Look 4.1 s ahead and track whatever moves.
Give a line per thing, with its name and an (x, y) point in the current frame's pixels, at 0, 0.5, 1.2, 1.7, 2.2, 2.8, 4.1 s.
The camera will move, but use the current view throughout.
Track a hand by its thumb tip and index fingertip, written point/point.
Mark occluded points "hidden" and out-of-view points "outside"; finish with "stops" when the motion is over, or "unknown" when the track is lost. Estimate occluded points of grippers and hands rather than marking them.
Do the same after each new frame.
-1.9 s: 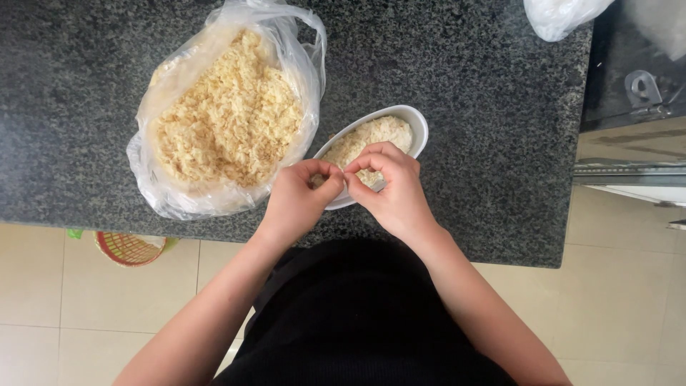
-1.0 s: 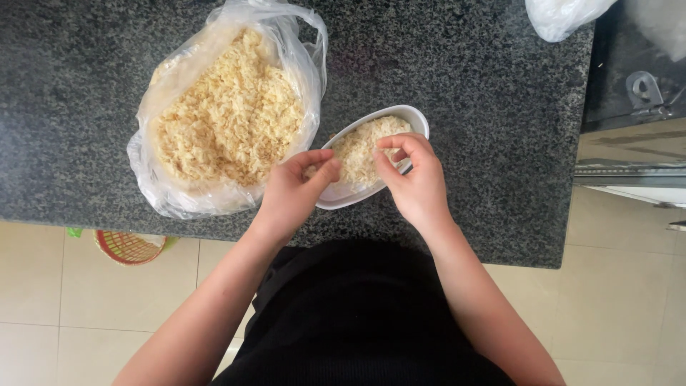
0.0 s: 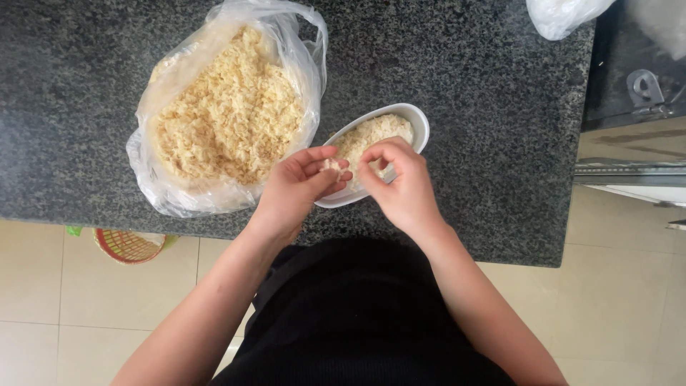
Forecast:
small clump of pale shredded food: (333, 167) (334, 164) (335, 163) (332, 163) (331, 162) (329, 161) (348, 170)
left hand: (333, 170)/(337, 153) (333, 169)/(336, 151) (333, 169)/(333, 151) (326, 163)/(326, 149) (330, 165)/(329, 149) (327, 165)/(329, 149) (342, 171)/(349, 172)
right hand: (361, 167)/(366, 163) (350, 173)/(359, 171) (358, 168)/(367, 166) (371, 159)/(379, 149) (366, 161)/(373, 157) (365, 162)/(371, 157) (360, 167)/(363, 166)

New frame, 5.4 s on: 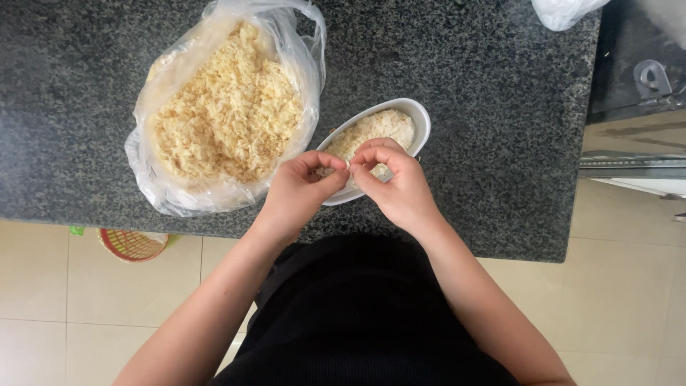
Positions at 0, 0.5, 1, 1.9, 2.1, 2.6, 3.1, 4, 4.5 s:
left hand: (345, 174)/(343, 170) (337, 170)/(339, 167) (344, 172)/(343, 170) (349, 176)/(343, 175) (345, 172)/(342, 172) (322, 158)/(339, 146) (335, 165)/(339, 145) (326, 161)/(339, 142) (341, 170)/(346, 149)
right hand: (355, 170)/(354, 168) (367, 160)/(369, 157) (357, 171)/(359, 165) (355, 172)/(359, 168) (369, 158)/(374, 153) (370, 152)/(378, 150) (359, 159)/(365, 154) (354, 173)/(357, 162) (354, 169)/(361, 163)

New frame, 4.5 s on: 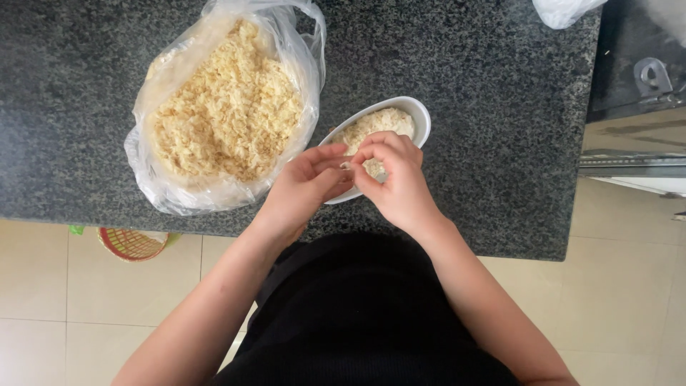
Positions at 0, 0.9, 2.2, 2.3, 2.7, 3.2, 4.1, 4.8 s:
small clump of pale shredded food: (345, 167) (347, 164) (333, 177) (335, 175) hidden hidden hidden hidden
left hand: (341, 171)/(345, 150) (338, 167)/(343, 169) (321, 156)/(333, 145) (321, 156)/(328, 139) (336, 170)/(342, 161) (339, 174)/(344, 157) (289, 95)/(279, 64) (250, 86)/(254, 75)
right hand: (354, 170)/(361, 165) (357, 166)/(359, 161) (356, 169)/(358, 162) (346, 182)/(350, 172) (364, 167)/(370, 160) stops

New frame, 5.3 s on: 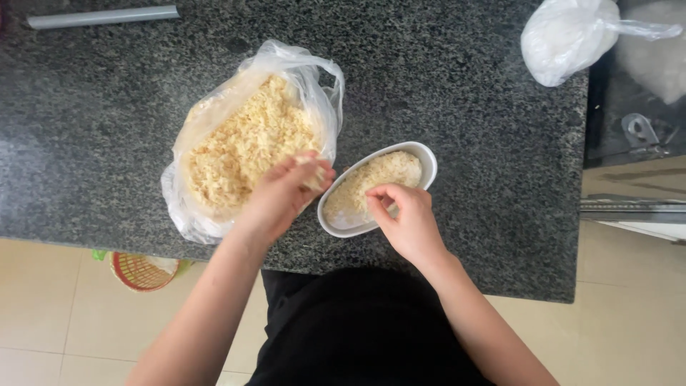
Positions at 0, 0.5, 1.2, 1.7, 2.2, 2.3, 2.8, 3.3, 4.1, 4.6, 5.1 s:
black remote control: hidden hidden hidden hidden hidden hidden outside outside outside (424, 75) (433, 49)
small clump of pale shredded food: (312, 170) (353, 203) (343, 200) (350, 199) (335, 239) (327, 256) (319, 320) (341, 301) (336, 274) (278, 302) (285, 311)
left hand: (310, 162)/(317, 157) (350, 191)/(364, 190) (348, 198)/(351, 192) (349, 182)/(359, 187) (334, 225)/(343, 224) (327, 240)/(337, 244) (316, 303)/(326, 303) (342, 293)/(348, 289) (332, 270)/(340, 262) (275, 289)/(279, 285) (284, 298)/(287, 293)
right hand: (369, 200)/(371, 195) (367, 204)/(370, 200) (385, 192)/(388, 191) (383, 194)/(389, 194) (375, 229)/(370, 221) (363, 249)/(359, 245) (361, 310)/(354, 309) (362, 294)/(363, 310) (360, 266)/(359, 257) (399, 98)/(424, 77) (419, 69)/(432, 60)

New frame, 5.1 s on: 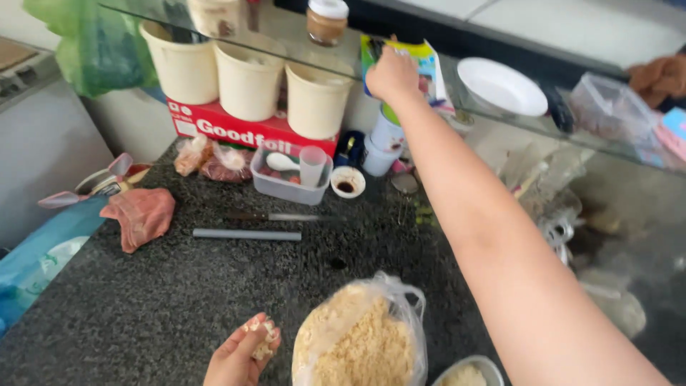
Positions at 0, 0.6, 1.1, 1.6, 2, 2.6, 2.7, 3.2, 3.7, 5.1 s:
black remote control: (376, 53) (467, 222) (499, 249) (564, 324) stops
small clump of pale shredded food: (263, 338) (264, 321) (330, 276) (358, 256) (350, 259) (341, 264) (338, 262) (340, 265) stops
left hand: (260, 325)/(264, 318) (257, 314)/(263, 303) (333, 277)/(334, 260) (363, 257)/(361, 241) (356, 260)/(352, 244) (340, 255)/(343, 245) (338, 256)/(342, 246) (342, 262)/(341, 248) (355, 265)/(350, 247) (356, 268)/(351, 246)
right hand: (373, 68)/(386, 56) (453, 235)/(477, 211) (477, 264)/(511, 249) (391, 261)/(393, 257) (373, 266)/(377, 266) (425, 229)/(430, 228) (425, 228)/(430, 225) (427, 227)/(431, 227) (371, 270)/(376, 268) (382, 252)/(386, 250)

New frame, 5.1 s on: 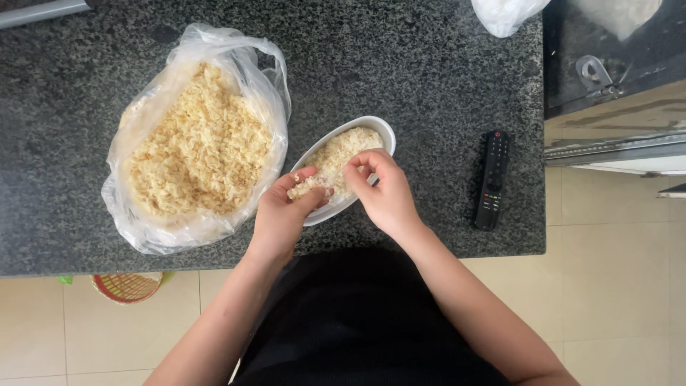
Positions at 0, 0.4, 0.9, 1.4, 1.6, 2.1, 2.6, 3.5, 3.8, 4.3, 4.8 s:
left hand: (320, 189)/(317, 171) (322, 189)/(317, 171) (322, 191)/(317, 171) (324, 190)/(320, 172) (326, 191)/(321, 173) (324, 191)/(322, 174) (327, 187)/(331, 189) (321, 185)/(328, 187) (320, 189)/(320, 177) stops
right hand: (346, 172)/(351, 171) (349, 169)/(352, 167) (352, 169)/(354, 167) (335, 189)/(335, 183) (345, 179)/(347, 175) (335, 193)/(342, 187) (338, 183)/(341, 182) (334, 184)/(335, 179) (339, 182)/(341, 178) (341, 182)/(339, 178) (333, 188)/(337, 183)

